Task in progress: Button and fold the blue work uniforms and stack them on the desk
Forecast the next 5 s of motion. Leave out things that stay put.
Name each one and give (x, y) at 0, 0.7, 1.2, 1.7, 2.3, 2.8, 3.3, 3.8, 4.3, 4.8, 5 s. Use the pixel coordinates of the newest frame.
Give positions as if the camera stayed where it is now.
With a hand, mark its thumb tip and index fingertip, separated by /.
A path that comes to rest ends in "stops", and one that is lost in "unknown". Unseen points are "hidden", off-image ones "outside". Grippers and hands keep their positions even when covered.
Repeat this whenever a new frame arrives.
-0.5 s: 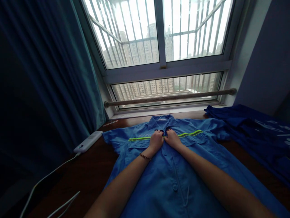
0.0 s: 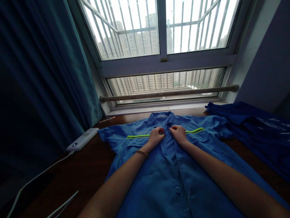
left hand: (164, 135)/(165, 133) (163, 134)/(163, 134) (164, 133)/(163, 132) (166, 131)/(162, 133) (164, 131)/(160, 129) (164, 130)/(161, 128) (163, 130)/(159, 127) (165, 132)/(161, 126) (165, 135)/(163, 126) (166, 130)/(164, 125) (166, 127)/(164, 125)
right hand: (170, 129)/(169, 129) (164, 131)/(164, 129) (166, 131)/(164, 126) (165, 133)/(163, 128) (165, 130)/(165, 126) (165, 131)/(164, 127) (165, 131)/(166, 128) (166, 130)/(166, 128) (168, 131)/(169, 128) (172, 145)/(171, 142) (173, 142)/(172, 140)

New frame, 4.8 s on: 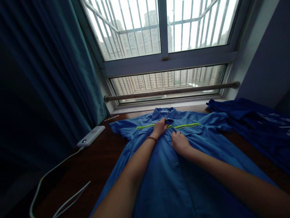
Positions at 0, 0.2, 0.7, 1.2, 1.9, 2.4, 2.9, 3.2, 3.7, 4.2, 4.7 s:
left hand: (169, 126)/(167, 121) (169, 123)/(167, 121) (172, 139)/(171, 138) (172, 138)/(168, 137) (173, 139)/(170, 136) (171, 135)/(168, 136) (171, 134)/(166, 136) (171, 135)/(165, 132) (172, 137)/(169, 130) (169, 136)/(171, 134) (167, 126)/(167, 124)
right hand: (175, 139)/(174, 136) (176, 136)/(175, 135) (174, 132)/(175, 134) (171, 132)/(173, 134) (175, 135)/(173, 131) (170, 137)/(170, 133) (171, 137)/(170, 133) (170, 136)/(171, 134) (172, 134)/(173, 133) (171, 137)/(171, 136) (175, 143)/(173, 140)

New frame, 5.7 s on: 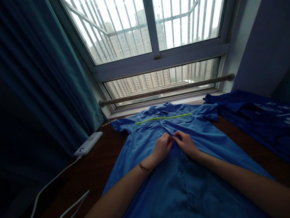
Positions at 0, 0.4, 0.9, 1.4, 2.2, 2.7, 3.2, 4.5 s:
left hand: (173, 142)/(172, 143) (173, 140)/(171, 140) (174, 140)/(171, 140) (173, 137)/(169, 140) (173, 139)/(168, 135) (174, 142)/(170, 136) (174, 142)/(169, 136) (170, 139)/(167, 134)
right hand: (174, 137)/(174, 138) (174, 136)/(173, 136) (173, 136)/(172, 136) (172, 140)/(171, 137) (172, 137)/(172, 137) (172, 137)/(174, 136) (173, 136)/(174, 137) (181, 164)/(175, 153)

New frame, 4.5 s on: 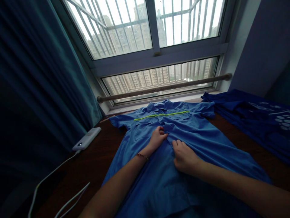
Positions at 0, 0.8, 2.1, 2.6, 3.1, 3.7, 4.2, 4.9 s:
left hand: (168, 135)/(165, 130) (177, 154)/(176, 151) (172, 140)/(169, 138) (171, 143)/(170, 143) (170, 143)/(169, 142) (167, 140)/(168, 140) (167, 141)/(168, 141) (178, 150)/(176, 154)
right hand: (178, 157)/(173, 147) (177, 145)/(177, 145) (174, 133)/(173, 133) (171, 141)/(171, 140) (170, 142)/(170, 141) (173, 140)/(174, 141) (173, 142)/(171, 143) (173, 158)/(172, 148)

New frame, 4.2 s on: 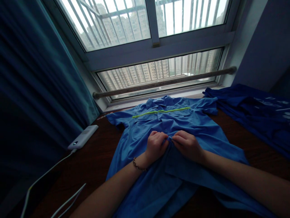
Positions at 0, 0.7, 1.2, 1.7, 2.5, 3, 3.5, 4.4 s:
left hand: (167, 140)/(168, 140) (179, 150)/(177, 155) (186, 163)/(188, 159) (189, 167)/(194, 165) (174, 141)/(170, 137) (177, 146)/(173, 143) (174, 143)/(172, 139) (172, 143)/(172, 138)
right hand: (174, 141)/(172, 142) (173, 160)/(173, 148) (179, 134)/(182, 135) (177, 133)/(180, 135) (174, 137)/(179, 143) (175, 135)/(179, 141) unknown

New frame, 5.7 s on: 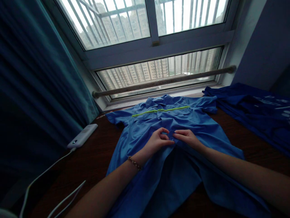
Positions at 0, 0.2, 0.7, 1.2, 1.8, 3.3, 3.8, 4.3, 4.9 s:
light blue work shirt with neon stripe: (169, 136) (169, 136) (169, 136) (169, 137) (168, 137) hidden hidden (173, 157) (168, 147)
left hand: (175, 143)/(170, 134) (176, 142)/(171, 135) (173, 140)/(172, 139) (169, 141)/(171, 140) (169, 142)/(175, 138) unknown
right hand: (173, 135)/(171, 137) (174, 135)/(171, 139) (175, 141)/(167, 138) (177, 142)/(169, 142) (174, 145)/(168, 142) unknown

